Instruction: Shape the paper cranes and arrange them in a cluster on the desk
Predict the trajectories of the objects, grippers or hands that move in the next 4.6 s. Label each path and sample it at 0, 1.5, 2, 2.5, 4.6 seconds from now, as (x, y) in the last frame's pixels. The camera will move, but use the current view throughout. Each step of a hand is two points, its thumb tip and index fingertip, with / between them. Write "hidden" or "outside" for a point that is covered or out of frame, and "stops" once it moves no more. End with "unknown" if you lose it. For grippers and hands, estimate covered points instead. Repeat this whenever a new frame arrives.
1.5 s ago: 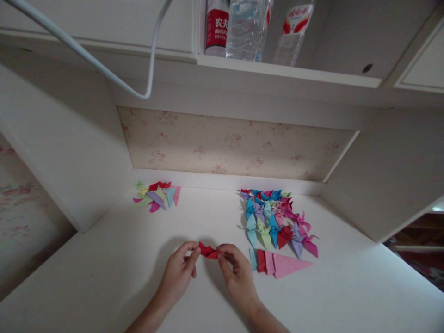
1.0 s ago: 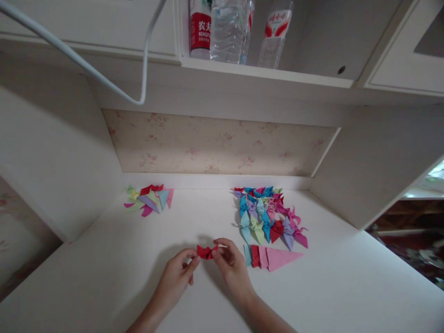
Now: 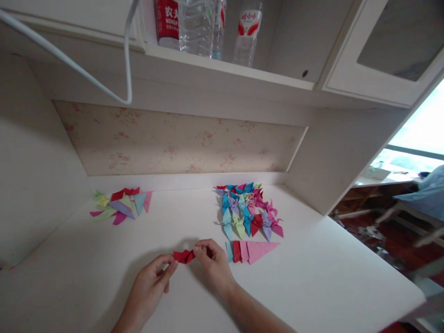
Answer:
red paper crane: (185, 256) hidden (263, 184) stops

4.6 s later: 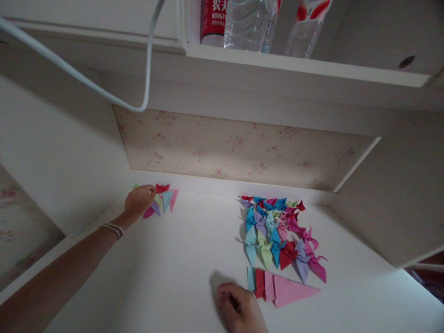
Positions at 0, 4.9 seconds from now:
red paper crane: (162, 189) (299, 212)
left hand: (157, 191)/(157, 191) (190, 280)/(199, 279)
right hand: (220, 292)/(217, 300) (197, 190)/(195, 190)

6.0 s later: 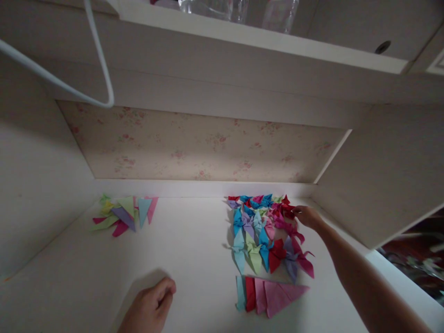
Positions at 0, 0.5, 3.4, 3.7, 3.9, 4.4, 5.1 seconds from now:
yellow paper crane: (108, 206) (108, 206) (108, 206) (110, 204) (107, 199) (184, 202) (217, 201)
right hand: (297, 213)/(292, 213) (300, 211)/(296, 208) outside outside outside outside unknown

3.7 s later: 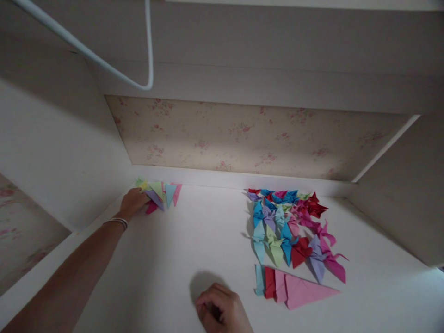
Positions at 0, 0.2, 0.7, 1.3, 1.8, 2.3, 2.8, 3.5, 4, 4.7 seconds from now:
yellow paper crane: (144, 186) (142, 182) (209, 190) (239, 192) (248, 191) stops
light green paper crane: (139, 181) (139, 181) (139, 181) (139, 181) (139, 181) (139, 181) (139, 181) (139, 181) (137, 181) (146, 190)
left hand: (148, 194)/(145, 196) (138, 188)/(138, 186) (201, 190)/(199, 184) (233, 189)/(234, 189) (243, 190)/(244, 189) (219, 193)/(222, 193) (157, 229)/(159, 226) (160, 248)/(164, 251) (163, 253)/(167, 259) (163, 244)/(165, 247)
right hand: (204, 309)/(196, 313) (204, 311)/(196, 316) (200, 324)/(190, 322) unknown

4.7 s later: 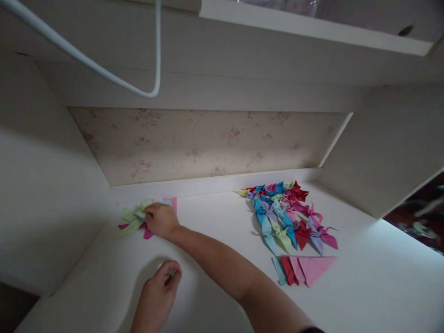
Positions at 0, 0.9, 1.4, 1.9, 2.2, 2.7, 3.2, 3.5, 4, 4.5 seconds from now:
light green paper crane: (140, 214) (245, 197) (248, 199) stops
purple folded paper triangle: (149, 219) (149, 219) (149, 219) (149, 219) (149, 219) (149, 219) (157, 219) (169, 223) (247, 263) (269, 262)
left hand: (179, 270)/(180, 272) (181, 272)/(183, 273) (181, 272)/(183, 274) (181, 275)/(184, 275) (183, 282)/(184, 278) (164, 248)/(166, 247) (173, 235)/(174, 228) (189, 251)/(192, 238) outside/(282, 313) (242, 310)/(247, 305)
right hand: (149, 215)/(142, 213) (251, 194)/(247, 194) (256, 193)/(250, 193) (255, 242)/(249, 245) (255, 319)/(246, 326) (256, 328)/(249, 330) (261, 328)/outside (263, 320)/(254, 329) (275, 292)/(262, 286) (306, 281)/(296, 284)

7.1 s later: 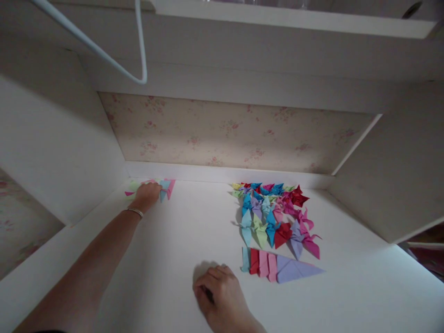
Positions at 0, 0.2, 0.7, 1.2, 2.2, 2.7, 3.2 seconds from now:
light green folded paper triangle: (154, 182) (157, 184) (177, 205) (185, 253) (177, 249) (187, 246) (191, 256)
left hand: (158, 190)/(161, 191) (157, 191)/(162, 191) (170, 213)/(175, 210) (178, 243)/(182, 244) (164, 252)/(164, 251) (176, 252)/(178, 249) (179, 260)/(183, 255)
right hand: (200, 288)/(195, 294) (200, 289)/(195, 295) (200, 292)/(195, 298) (200, 295)/(196, 300) stops

